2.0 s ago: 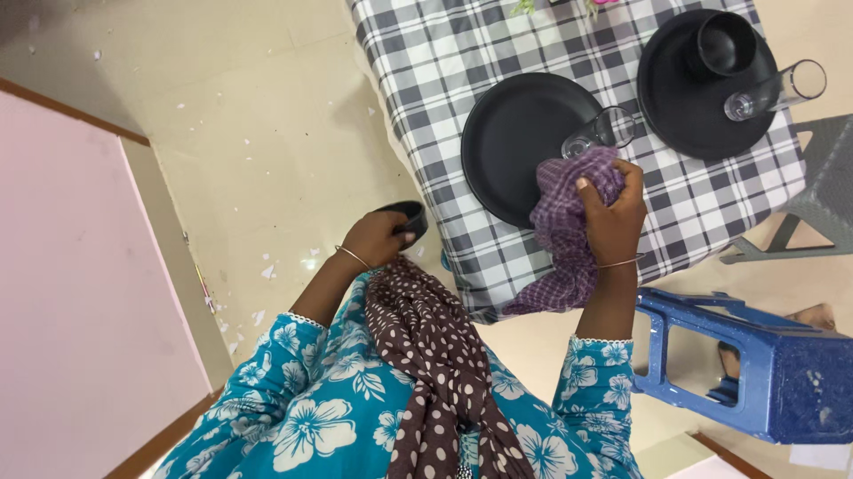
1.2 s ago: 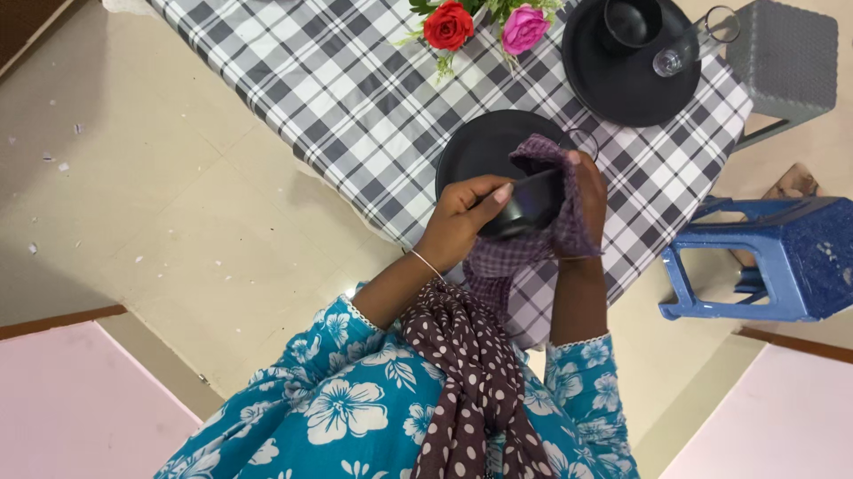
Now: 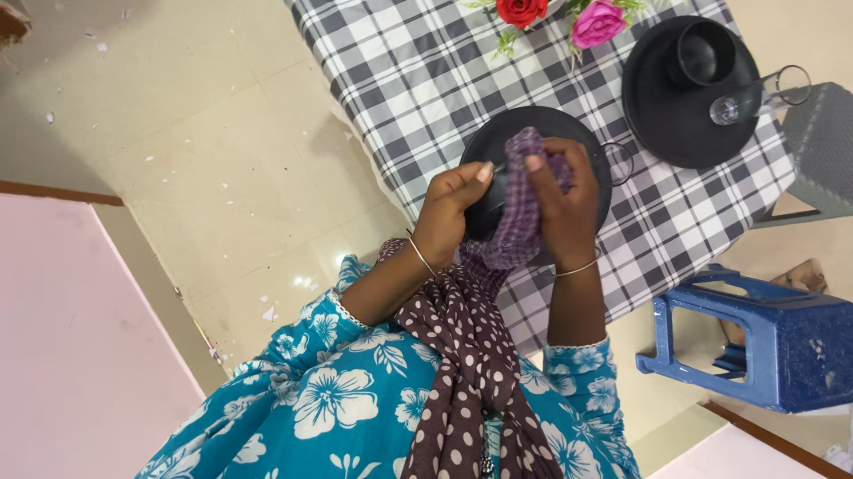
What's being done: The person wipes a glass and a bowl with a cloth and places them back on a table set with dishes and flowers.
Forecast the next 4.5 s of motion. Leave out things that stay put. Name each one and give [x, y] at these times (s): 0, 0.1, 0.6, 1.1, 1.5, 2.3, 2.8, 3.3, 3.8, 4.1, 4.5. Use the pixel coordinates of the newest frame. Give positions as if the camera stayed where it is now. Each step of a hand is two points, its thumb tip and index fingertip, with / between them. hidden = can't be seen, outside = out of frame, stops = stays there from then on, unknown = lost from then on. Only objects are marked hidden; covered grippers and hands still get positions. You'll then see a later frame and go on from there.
small black bowl: [490, 202] [509, 166] [497, 178] [513, 164] [489, 198] [454, 208] [541, 137] [549, 147] [554, 229] [567, 246] [581, 256]
purple checked cloth: [522, 206] [529, 216] [525, 185] [546, 185] [518, 217] [494, 210] [479, 228] [501, 217] [519, 265] [558, 266] [545, 286]
left hand: [486, 170]/[505, 182] [461, 148]/[487, 147] [475, 145]/[500, 144] [461, 147]/[492, 144] [476, 156]/[503, 187] [505, 165]/[508, 184] [550, 120]/[565, 94] [561, 143]/[568, 94] [578, 218]/[584, 210] [582, 224]/[591, 214] [569, 225]/[593, 213]
right hand: [532, 158]/[535, 152] [585, 142]/[553, 135] [530, 149]/[553, 131] [561, 184]/[600, 154] [527, 219]/[540, 225] [456, 266]/[447, 242] [467, 173]/[501, 147] [477, 202]/[500, 180] [518, 293]/[515, 252] [514, 299]/[539, 246] [541, 307]/[542, 276]

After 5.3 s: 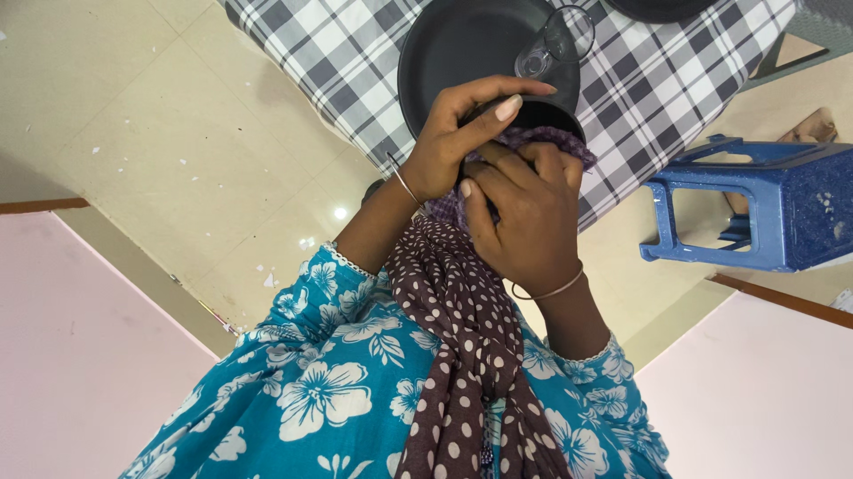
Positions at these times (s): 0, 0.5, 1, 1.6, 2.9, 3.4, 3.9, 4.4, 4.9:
small black bowl: [525, 140] [524, 120] [520, 122] [502, 166] [514, 145] [503, 137] [526, 130] [537, 126] [549, 127]
purple checked cloth: [500, 166] [503, 149] [494, 148] [506, 143] [488, 158] [480, 144] [491, 152] [507, 145] [509, 157]
left hand: [510, 105]/[549, 93] [499, 90]/[531, 71] [476, 72]/[518, 60] [506, 95]/[536, 99] [489, 85]/[525, 77] [476, 80]/[513, 70] [509, 79]/[538, 68] [521, 73]/[549, 58] [533, 83]/[562, 69]
right hand: [463, 184]/[467, 170] [467, 163]/[471, 130] [485, 170]/[488, 113] [508, 167]/[506, 145] [500, 197]/[485, 147] [485, 192]/[469, 157] [505, 178]/[499, 126] [516, 167]/[535, 125] [514, 180]/[524, 112]

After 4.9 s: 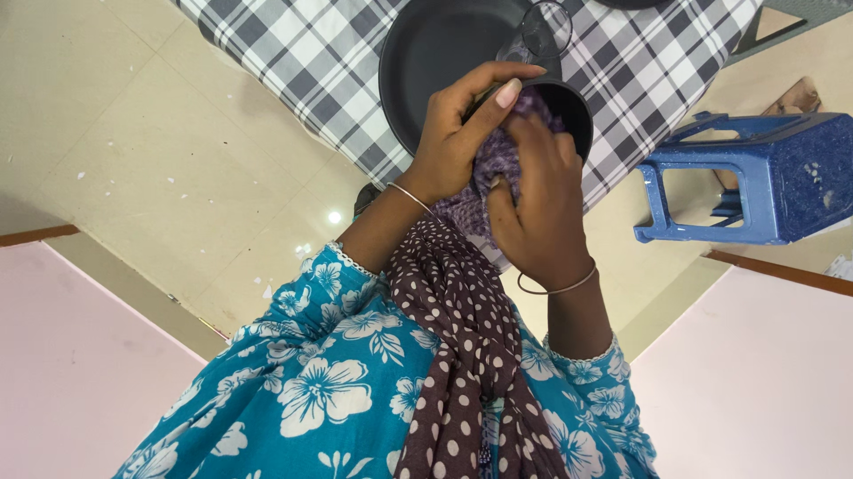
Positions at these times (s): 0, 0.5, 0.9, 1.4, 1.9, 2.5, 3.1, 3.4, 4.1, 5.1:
small black bowl: [533, 130] [520, 131] [506, 132] [511, 153] [522, 154] [539, 147] [542, 143] [550, 157] [548, 116] [554, 116]
purple checked cloth: [496, 162] [493, 172] [511, 159] [509, 162] [503, 159] [484, 177] [505, 173] [491, 192] [506, 161] [516, 167]
left hand: [514, 89]/[542, 72] [515, 92]/[526, 78] [502, 78]/[514, 62] [515, 92]/[537, 77] [532, 108]/[550, 94] [537, 112]/[559, 87] [549, 121]/[568, 83] [545, 127]/[569, 98] [541, 92]/[555, 51] [569, 90]/[577, 49]
right hand: [502, 185]/[507, 117] [490, 213]/[487, 179] [517, 195]/[516, 184] [489, 218]/[503, 199] [443, 236]/[471, 184] [450, 215]/[492, 182] [462, 192]/[535, 138] [465, 209]/[493, 186] [473, 191]/[491, 168] [506, 200]/[516, 178]

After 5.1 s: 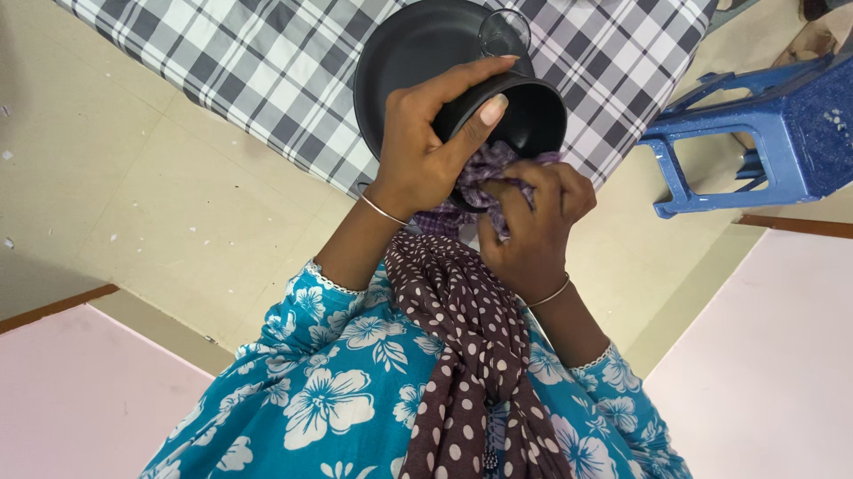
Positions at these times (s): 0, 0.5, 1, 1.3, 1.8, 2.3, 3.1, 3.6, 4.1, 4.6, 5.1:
small black bowl: [504, 130] [511, 141] [487, 134] [418, 125] [331, 79] [306, 51] [288, 55] stops
clear drinking glass: [504, 39] [504, 39] [504, 39] [504, 39] [504, 39] [504, 39] [473, 45] [472, 81] [479, 95] [511, 93] [517, 99]
purple checked cloth: [486, 180] [491, 173] [489, 142] [419, 201] [429, 175] [440, 177] [461, 189] [525, 141] [527, 103] [573, 70] [564, 133]
left hand: [507, 107]/[511, 63] [514, 119]/[519, 73] [490, 113]/[492, 68] [419, 109]/[413, 70] [298, 61]/[300, 47] [271, 24]/[268, 15] [500, 69]/[489, 60] [452, 76]/[467, 82] [489, 117]/[510, 107] [508, 136]/[529, 116] [438, 76]/[480, 91]
right hand: [483, 213]/[487, 191] [458, 197]/[508, 131] [432, 188]/[484, 117] [416, 207]/[417, 168] [413, 153]/[434, 145] [431, 163]/[449, 156] [434, 180]/[448, 155] [608, 89]/[586, 69] [558, 69]/[536, 37] [584, 91]/[550, 59] [625, 96]/[563, 60]

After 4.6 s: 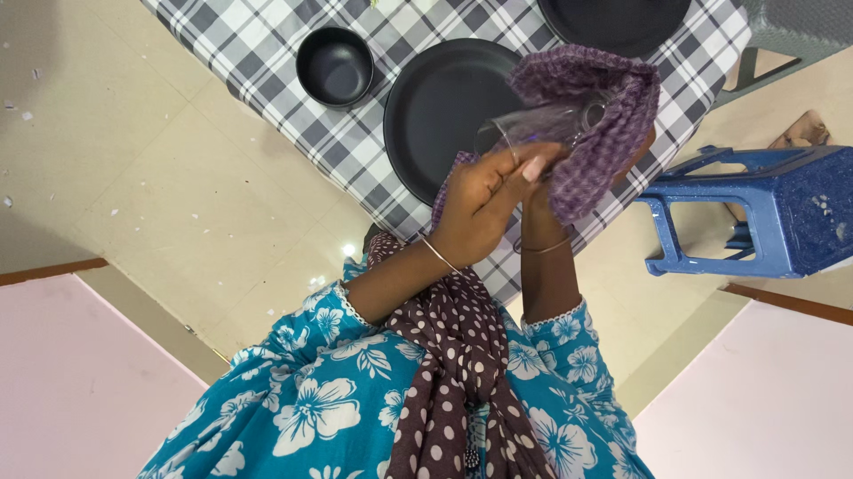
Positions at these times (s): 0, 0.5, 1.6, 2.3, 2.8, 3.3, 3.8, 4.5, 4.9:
clear drinking glass: [540, 130] [543, 136] [539, 139] [480, 139] [481, 140] [467, 134] [468, 131] [481, 146] [472, 162]
purple checked cloth: [593, 120] [591, 175] [593, 178] [549, 210] [499, 188] [465, 188] [477, 194] [461, 186] [425, 212]
left hand: [532, 167]/[552, 152] [478, 105]/[511, 125] [500, 156]/[473, 113] [427, 99]/[454, 87] [444, 102]/[458, 100] [437, 91]/[437, 77] [421, 90]/[433, 71] [434, 95]/[456, 77] [440, 97]/[471, 81]
right hand: [601, 140]/[573, 107] [638, 149]/[587, 110] [617, 147]/[641, 132] [578, 191]/[588, 173] [537, 174]/[553, 158] [462, 232]/[489, 162] [515, 202]/[544, 167] [458, 214]/[470, 167] [455, 239]/[472, 152]

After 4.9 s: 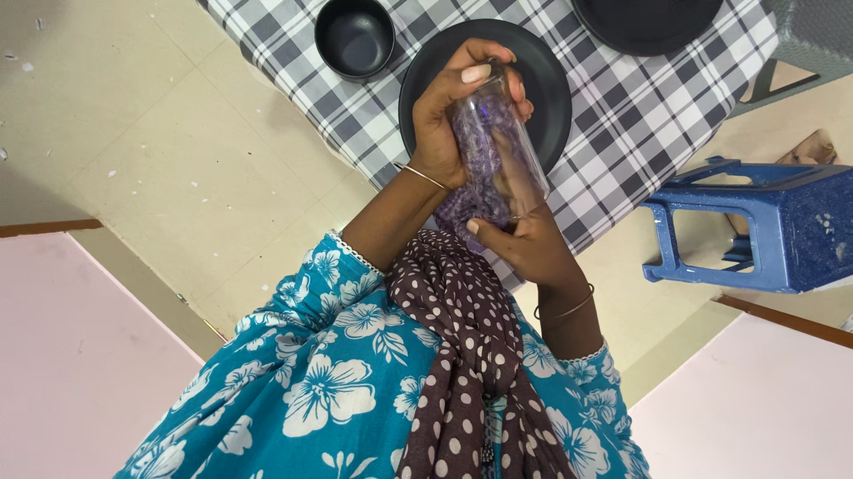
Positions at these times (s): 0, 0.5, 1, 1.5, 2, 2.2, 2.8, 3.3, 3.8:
clear drinking glass: [496, 142] [484, 142] [443, 136] [478, 169] [536, 115] stops
purple checked cloth: [480, 166] [501, 169] [484, 190] [495, 191] [495, 191] [495, 191] [497, 180] [590, 282] [789, 442]
left hand: [472, 71]/[504, 56] [494, 80]/[478, 68] [394, 81]/[414, 94] [439, 131]/[476, 145] [484, 194]/[477, 185] [481, 221]/[476, 199] [467, 215]/[462, 192] [483, 241]/[468, 202] [613, 295]/[585, 274]
right hand: [470, 222]/[497, 133] [469, 204]/[475, 144] [506, 204]/[510, 197] [452, 203]/[494, 147] [520, 117]/[566, 106] [515, 113]/[561, 104] [513, 160]/[572, 151] [557, 204]/[563, 204] [629, 274]/[587, 276]

